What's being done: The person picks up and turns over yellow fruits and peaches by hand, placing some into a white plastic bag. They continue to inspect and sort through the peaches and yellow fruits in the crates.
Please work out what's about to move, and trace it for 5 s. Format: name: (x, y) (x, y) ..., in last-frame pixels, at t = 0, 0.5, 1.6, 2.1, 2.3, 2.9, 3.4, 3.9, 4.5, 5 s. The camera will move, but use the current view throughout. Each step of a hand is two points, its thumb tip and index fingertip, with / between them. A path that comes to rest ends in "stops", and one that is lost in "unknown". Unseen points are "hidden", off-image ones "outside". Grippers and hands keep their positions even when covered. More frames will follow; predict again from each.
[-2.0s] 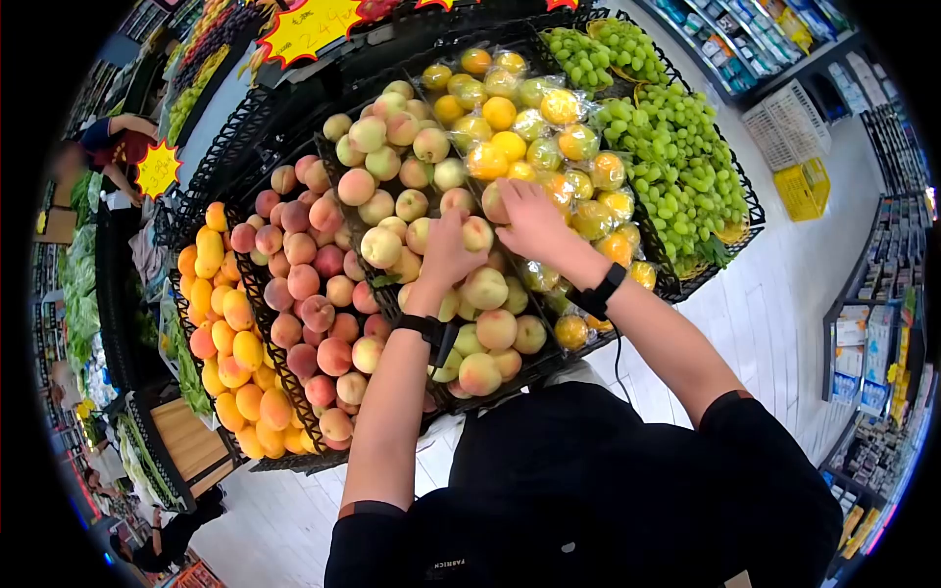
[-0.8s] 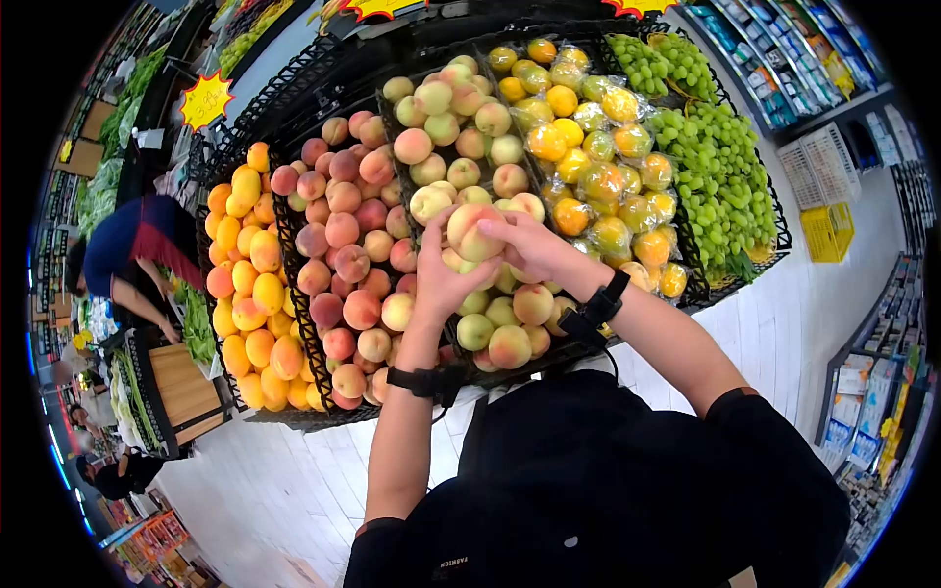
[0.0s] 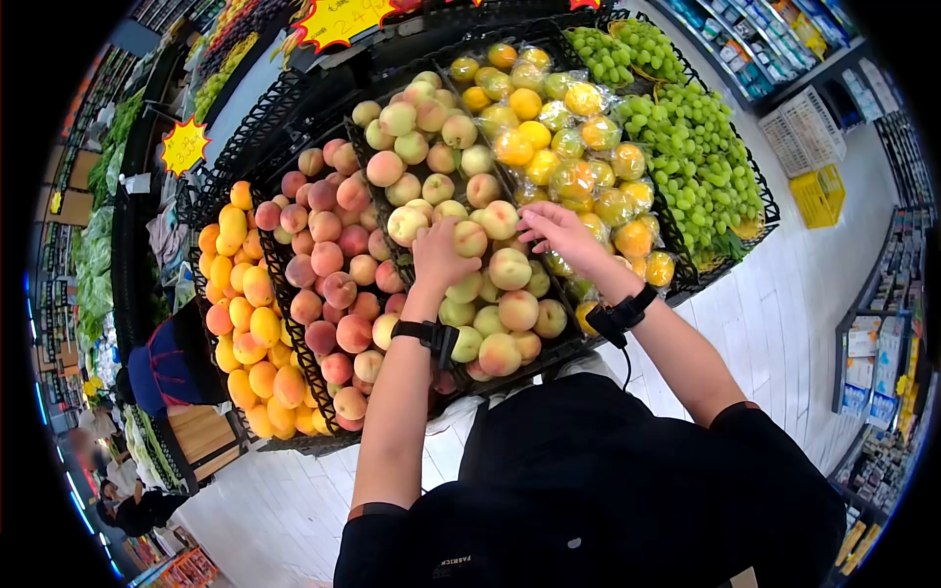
large cream peach with pink blush: (407, 225) (407, 223) (425, 254) (433, 268) (423, 243) (420, 262) stops
pink-orange peach: (385, 168) (385, 168) (385, 168) (385, 168) (385, 168) (385, 168) (385, 168) (385, 168) (401, 164) (472, 194)
left hand: (474, 262)/(458, 223) (415, 238)/(386, 192) (436, 280)/(411, 233) (456, 296)/(384, 252) (402, 297)/(343, 270) (384, 306)/(372, 299) (409, 284)/(406, 280) (391, 202)/(353, 179) (416, 181)/(389, 161) (471, 216)/(465, 176)
right hand: (525, 214)/(517, 215) (515, 217)/(509, 215) (509, 234)/(505, 232) (449, 248)/(433, 267) (420, 259)/(423, 226) (431, 277)/(412, 250) (477, 222)/(481, 197) (479, 228)/(483, 209) (495, 211)/(496, 199) (504, 205)/(505, 194)

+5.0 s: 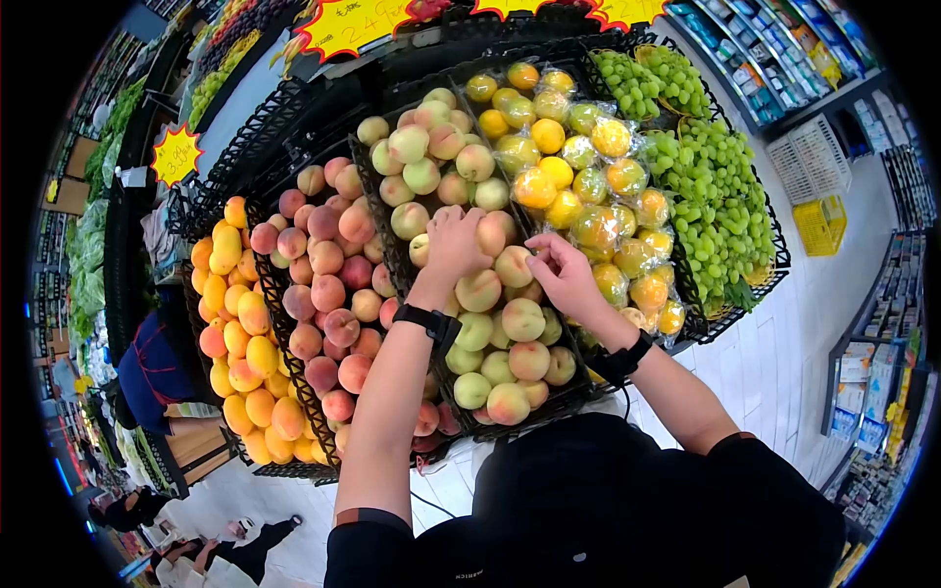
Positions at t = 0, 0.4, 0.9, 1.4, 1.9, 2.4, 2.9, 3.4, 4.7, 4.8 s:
pale green blushed peach: (409, 143) (409, 143) (409, 146) (419, 175) (426, 257) (433, 262) stops
cream peach with red blush: (475, 162) (475, 162) (475, 162) (475, 162) (471, 163) (437, 190) (418, 210) (424, 246) hidden hidden
left hand: (485, 259)/(480, 215) (436, 177)/(393, 140) (428, 156)/(393, 135) (434, 190)/(394, 151) (430, 280)/(415, 228) (412, 233)/(398, 211) (431, 228)/(396, 196) (442, 254)/(410, 240) (422, 199)/(405, 160) (425, 198)/(415, 158)
right hand: (526, 261)/(527, 247) (524, 254)/(524, 240) (504, 245)/(503, 226) (489, 214)/(494, 187) (478, 164)/(473, 156) (438, 207)/(437, 174) (415, 209)/(425, 192) (454, 222)/(454, 187) (447, 277)/(422, 246) (446, 266)/(424, 238)

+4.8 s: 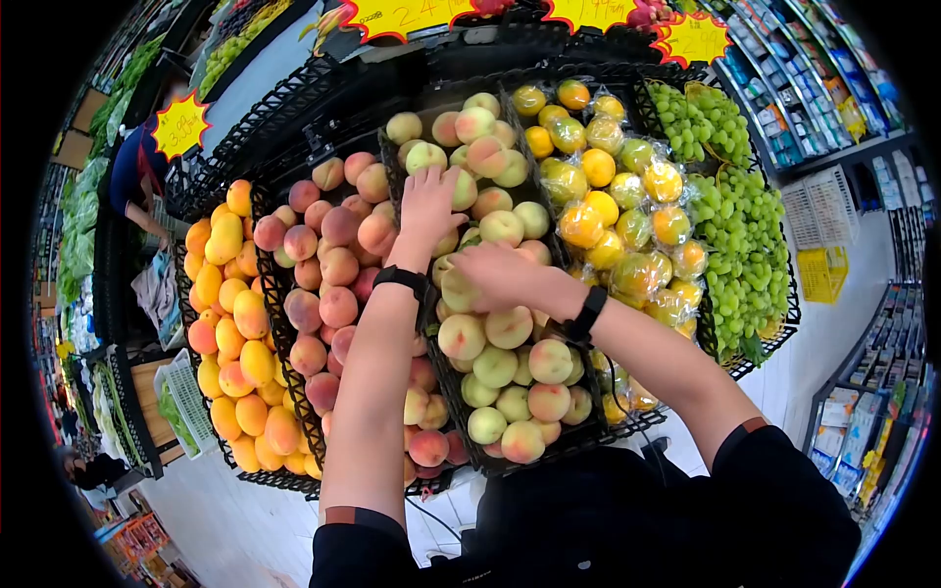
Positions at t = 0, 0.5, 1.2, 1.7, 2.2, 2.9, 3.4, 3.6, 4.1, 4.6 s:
light green peach: (459, 190) (458, 195) (445, 245) (435, 248) stops
pink and green peach: (488, 156) (488, 156) (481, 169) (479, 172) (511, 189) (516, 185) hidden hidden hidden hidden
light green peach: (425, 159) (425, 159) (425, 159) (425, 159) (435, 159) (460, 214) stops
pale green peach with red patch: (475, 125) (475, 125) (475, 125) (475, 125) (475, 125) (472, 127) (460, 169) (461, 177) (464, 181) (477, 215)
left hand: (459, 216)/(455, 170) (467, 223)/(450, 174) (435, 264)/(453, 222) (421, 228)/(404, 191) (442, 184)/(423, 143) (463, 235)/(456, 194) (417, 173)/(409, 154) (425, 167)/(421, 148) (429, 239)/(428, 210) (454, 308)/(444, 279)
right hand: (479, 298)/(458, 263) (507, 180)/(505, 170) (481, 175)/(482, 151) (480, 199)/(468, 154) (520, 205)/(512, 174) (470, 146)/(465, 115) (453, 174)/(446, 153) (470, 195)/(467, 169) (472, 193)/(460, 166) (482, 239)/(468, 191)

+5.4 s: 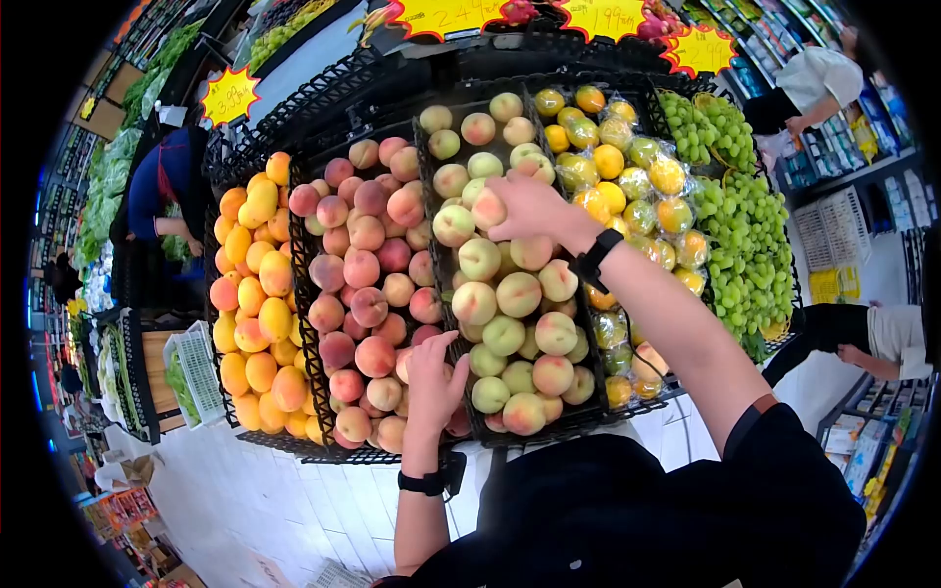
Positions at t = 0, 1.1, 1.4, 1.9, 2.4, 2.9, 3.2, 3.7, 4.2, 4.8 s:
pale green peach: (503, 335) (503, 335) (503, 335) (503, 335) (503, 335) (503, 335) (503, 335) (514, 344) (515, 367) (515, 367)
large cream peach with pink blush: (473, 303) (473, 303) (473, 303) (471, 308) (473, 307) (474, 308) (473, 307) (473, 307) (474, 305) (493, 327)
left hand: (466, 361)/(456, 335) (460, 368)/(448, 340) (471, 357)/(450, 317) (479, 333)/(463, 285) (478, 339)/(461, 290) (474, 334)/(461, 289) (510, 360)/(496, 325) (521, 367)/(501, 326) (490, 330)/(462, 291) (502, 338)/(482, 311)
right hand: (496, 232)/(494, 194) (489, 235)/(472, 212) (495, 244)/(474, 207) (518, 222)/(520, 197) (519, 221)/(517, 200) (517, 219)/(513, 192) (518, 222)/(518, 197) (525, 256)/(532, 227) (547, 355)/(545, 313) (551, 352)/(553, 308)

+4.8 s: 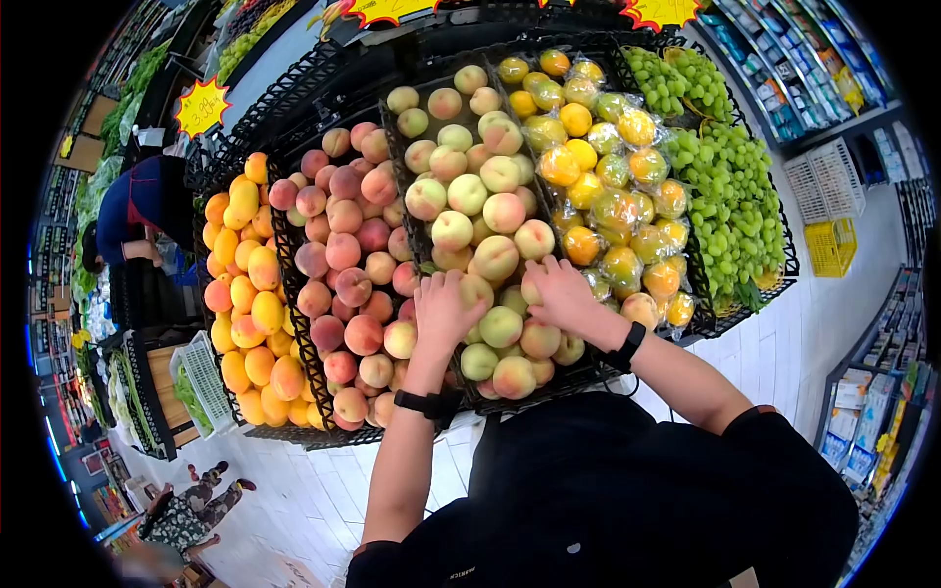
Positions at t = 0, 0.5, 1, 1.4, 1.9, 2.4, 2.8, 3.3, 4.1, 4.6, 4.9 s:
large yellow-pink peach: (496, 257) (494, 257) (479, 245) (496, 242) (489, 273) (482, 302) stops
pale green peach: (500, 326) (500, 326) (500, 326) (500, 326) (500, 326) (500, 326) (500, 326) (500, 326) (532, 336) hidden hidden
large cream peach with pink blush: (472, 293) (472, 294) (474, 293) (477, 295) (450, 270) stops
yellow-green peach with red seam: (537, 290) (534, 296) (534, 296) (534, 296) (532, 296) (530, 296) (516, 285) stops
yellow-pink peach: (540, 338) (540, 338) (540, 338) (540, 338) (540, 338) (540, 338) (540, 338) (540, 338) (565, 354) (543, 315) (513, 322)
left hand: (482, 302)/(460, 278) (482, 289)/(458, 279) (486, 304)/(460, 280) (483, 295)/(465, 281) (461, 325)/(445, 304) (463, 286)/(441, 252) (472, 308)/(449, 280) (506, 367)/(491, 340) (540, 361)/(534, 319) (544, 369)/(535, 334) (483, 378)/(470, 359)
right hand: (534, 312)/(530, 267) (520, 273)/(502, 239) (485, 275)/(478, 222) (492, 271)/(496, 220) (456, 300)/(434, 252) (530, 306)/(516, 265) (519, 299)/(502, 257) (509, 290)/(496, 257) (578, 380)/(557, 345) (540, 339)/(534, 297) (514, 341)/(491, 318)

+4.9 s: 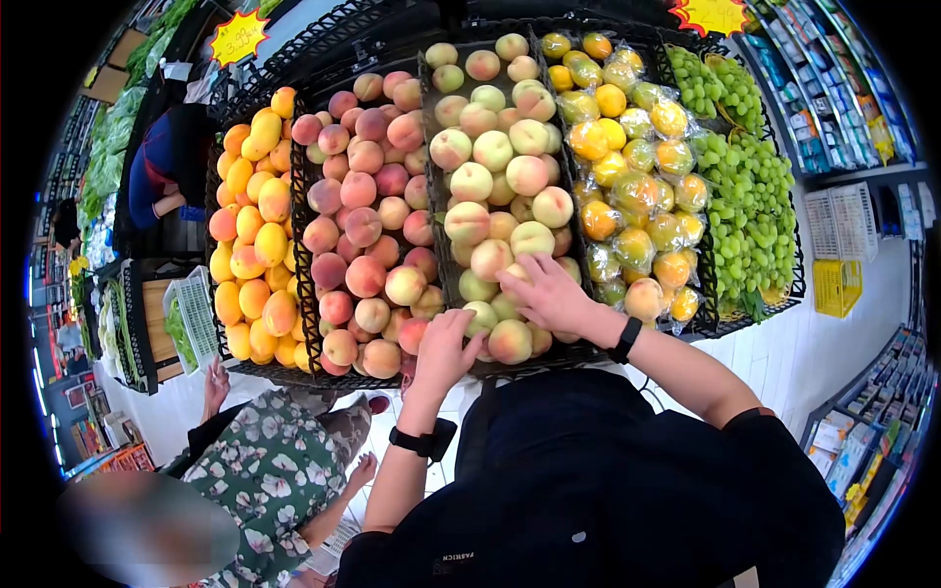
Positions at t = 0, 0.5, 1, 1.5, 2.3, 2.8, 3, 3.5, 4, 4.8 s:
small green peach: (448, 78) (448, 78) (448, 78) (448, 78) (448, 73) (454, 86) (458, 90) (466, 87) hidden hidden
left hand: (481, 335)/(472, 314) (449, 322)/(444, 306) (434, 304)/(405, 275) (419, 301)/(394, 265) (443, 83)/(436, 64) (450, 82)/(452, 69) (449, 90)/(457, 78) (461, 80)/(474, 69) (460, 90)/(472, 77) (454, 61)/(434, 46)
right hand: (519, 302)/(499, 273) (551, 301)/(565, 298) (545, 311)/(558, 314) (552, 305)/(562, 305) (496, 85)/(495, 72) (498, 69)/(487, 59) (492, 72)/(484, 62) (488, 63)/(471, 42) (481, 73)/(472, 57) (521, 133)/(503, 106)

